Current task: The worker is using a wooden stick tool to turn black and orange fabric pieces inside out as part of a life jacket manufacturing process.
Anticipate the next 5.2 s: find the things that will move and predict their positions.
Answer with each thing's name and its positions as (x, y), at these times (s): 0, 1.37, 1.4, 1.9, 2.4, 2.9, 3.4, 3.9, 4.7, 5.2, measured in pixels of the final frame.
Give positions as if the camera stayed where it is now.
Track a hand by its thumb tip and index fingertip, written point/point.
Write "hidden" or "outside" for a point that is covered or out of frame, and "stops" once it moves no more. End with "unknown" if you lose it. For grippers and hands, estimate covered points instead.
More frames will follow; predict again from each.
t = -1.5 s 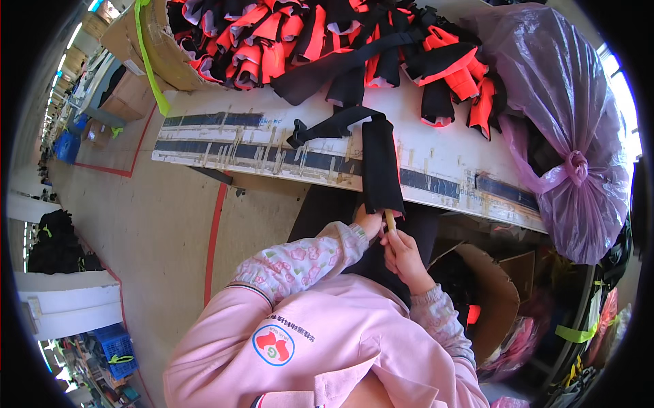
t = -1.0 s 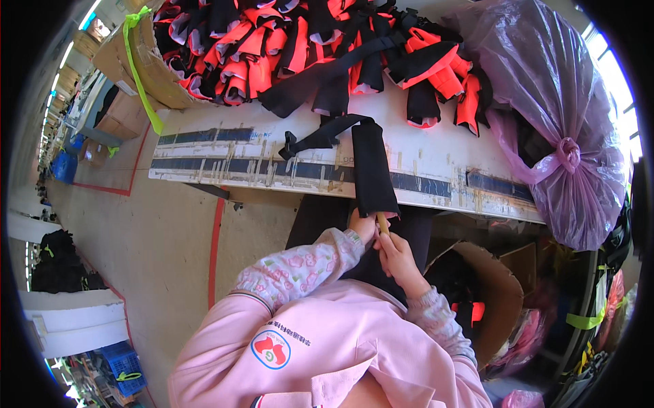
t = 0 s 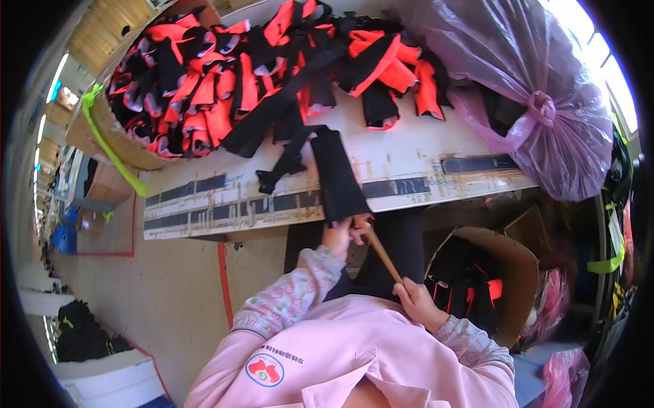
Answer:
black and orange fabric pouch with strap: (338, 176) (321, 161) (331, 164) (350, 180) (353, 179) (354, 179) (357, 169) (368, 172) (363, 184) (361, 177)
wooden stick: (381, 252) (417, 192) (416, 181) (417, 137) stops
grey foam pad: hidden hidden hidden hidden (473, 90) (473, 96) (422, 234) (365, 227) hidden hidden
left hand: (347, 212)/(357, 213) (334, 196)/(349, 200) (341, 201)/(355, 206) (356, 218)/(363, 218) (359, 217)/(366, 221) (360, 216)/(368, 218) (363, 202)/(372, 203) (377, 211)/(384, 204) (374, 228)/(371, 218) (369, 219)/(374, 225)
right hand: (397, 288)/(402, 293) (441, 249)/(444, 247) (446, 236)/(450, 233) (466, 94)/(463, 90) (482, 105)/(479, 100) (477, 110)/(474, 115) (480, 253)/(484, 244) (383, 236)/(377, 217) (363, 229)/(362, 225) (353, 212)/(357, 208)

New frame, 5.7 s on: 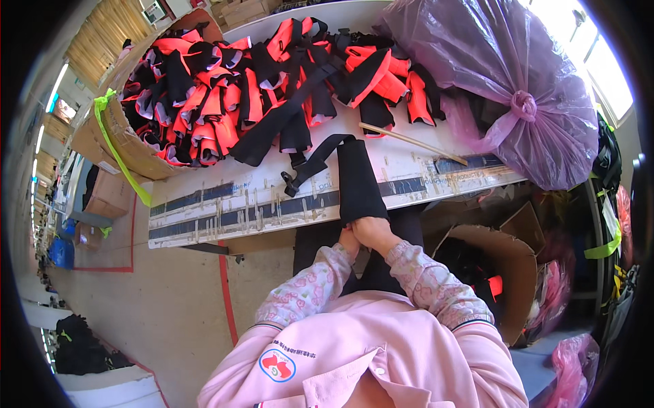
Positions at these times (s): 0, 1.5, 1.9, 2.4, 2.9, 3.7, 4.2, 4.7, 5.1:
black and orange fabric pouch with strap: (359, 182) (346, 194) (350, 183) (377, 208) (365, 209) (301, 165) (331, 171) (351, 184) (360, 181)
wooden stick: (414, 142) (414, 142) (414, 142) (414, 142) (414, 142) (405, 194) (402, 227) (394, 233) (419, 232)
left hand: (367, 229)/(367, 224) (358, 223)/(363, 234) (355, 217)/(364, 225) (308, 138)/(300, 131) (344, 198)/(356, 190) (260, 155)/(269, 145) (301, 154)/(308, 146) (336, 168)/(338, 165) (344, 166)/(345, 159)
right hand: (353, 223)/(355, 223) (326, 179)/(331, 151) (371, 227)/(363, 205) (418, 232)/(412, 220) (395, 241)/(387, 236) (453, 216)/(449, 218) (441, 241)/(438, 241) (399, 234)/(395, 232) (436, 242)/(433, 240)

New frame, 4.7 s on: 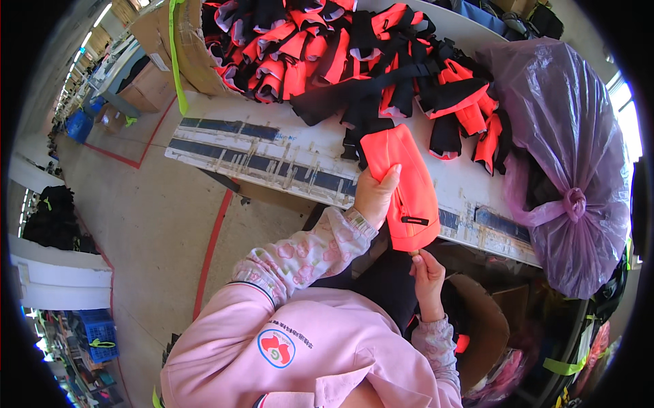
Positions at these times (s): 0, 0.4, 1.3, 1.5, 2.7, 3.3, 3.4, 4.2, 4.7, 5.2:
black and orange fabric pouch with strap: (404, 189) (414, 191) (432, 199) (431, 198) (428, 203) (426, 212) (429, 213) (427, 205) (388, 162) (381, 163)
wooden stick: (415, 254) (437, 264) (452, 263) hidden hidden hidden hidden (426, 267) (432, 255) (431, 242)
left hand: (399, 167)/(400, 164) (408, 168)/(410, 162) (418, 175)/(421, 168) (420, 177)/(424, 172) (409, 162)/(419, 158) (422, 187)/(427, 182) (430, 196)/(434, 190) (426, 182)/(427, 172) (348, 119)/(362, 116) (347, 122)/(364, 120)
right hand: (418, 257)/(415, 253) (445, 281)/(443, 278) (451, 268)/(457, 264) (439, 268)/(437, 267) (438, 263)/(436, 263) (424, 268)/(414, 276) (428, 267)/(419, 274) (430, 272)/(422, 282) (449, 295)/(444, 302) (452, 293)/(449, 298)

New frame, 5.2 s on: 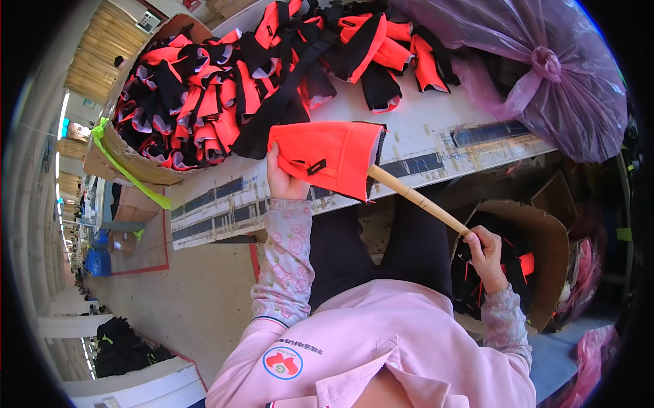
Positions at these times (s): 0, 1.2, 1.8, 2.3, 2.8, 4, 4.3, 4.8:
black and orange fabric pouch with strap: (327, 157) (334, 162) (373, 175) (371, 174) (365, 170) (515, 228) hidden hidden
wooden stick: (417, 199) (430, 218) hidden hidden hidden (608, 172) (547, 177) (455, 82)
black and orange fabric pouch with strap: (255, 136) (255, 136) (255, 136) (255, 136) (255, 136) (255, 136) (255, 136) (267, 123)
left hand: (275, 144)/(288, 132) (283, 144)/(293, 135) (346, 153)/(349, 143) (349, 151)/(351, 145) (329, 148)/(332, 142) (505, 260)/(513, 236) (443, 238)/(447, 229) (267, 132)/(249, 121)
right hand: (469, 234)/(471, 240) (481, 235)/(488, 239) (433, 225)/(440, 227) (423, 231)/(427, 241) (436, 214)/(445, 215) (595, 236)/(586, 246) (562, 232)/(557, 237) (483, 128)/(488, 116)

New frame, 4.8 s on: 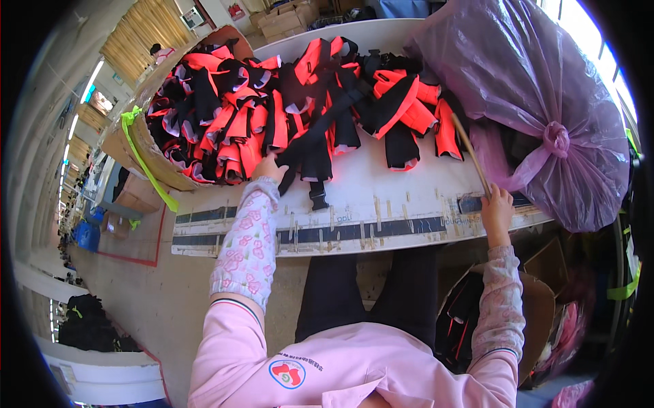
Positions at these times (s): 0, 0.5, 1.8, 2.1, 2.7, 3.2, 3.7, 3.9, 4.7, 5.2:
wooden stick: (471, 154) (473, 175) (473, 175) (473, 175) (473, 175) (473, 175) (471, 164) (475, 161) (418, 298) (400, 278)
black and orange fabric pouch with strap: (291, 159) (377, 213) (367, 224) (366, 225) (368, 225) (369, 229) (372, 226) (374, 224) (374, 226) (378, 229)
left hand: (289, 168)/(275, 153) (376, 227)/(377, 222) (366, 256)/(374, 256) (363, 254)/(369, 252) (367, 250)/(377, 249) (371, 258)/(379, 253) (372, 250)/(382, 251) (375, 249)/(385, 251) (378, 252)/(390, 252) (386, 260)/(393, 259)
right hand: (488, 200)/(494, 189) (396, 250)/(391, 226) (386, 265)/(382, 240) (381, 264)/(380, 240) (384, 261)/(384, 234) (349, 233)/(357, 201) (482, 216)/(484, 203) (489, 212)/(491, 198) (456, 333)/(452, 341) (410, 290)/(408, 303)

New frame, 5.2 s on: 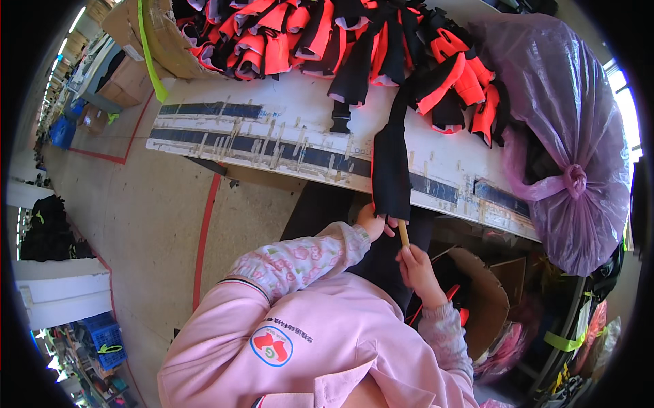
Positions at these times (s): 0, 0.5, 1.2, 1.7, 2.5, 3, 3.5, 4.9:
wooden stick: (403, 233) (397, 228) (394, 218) (402, 234) (443, 235) (495, 181) stops
black and orange fabric pouch with strap: (390, 173) (388, 169) (389, 167) (395, 168) (370, 127) (386, 154) (384, 156) (402, 158)
grey foam pad: hidden hidden hidden hidden hidden hidden (537, 160) (386, 202)
left hand: (387, 208)/(395, 209) (389, 207)/(396, 207) (386, 202)/(395, 210) (387, 200)/(395, 202) (367, 163)/(377, 169) (383, 187)/(389, 194) (381, 193)/(388, 198) (392, 197)/(398, 190)
right hand: (406, 248)/(401, 261) (400, 244)/(393, 257) (387, 228)/(379, 238) (393, 256)/(384, 266) (446, 275)/(442, 276) (526, 161)/(533, 161) (530, 169)/(533, 168) (396, 216)/(395, 196)

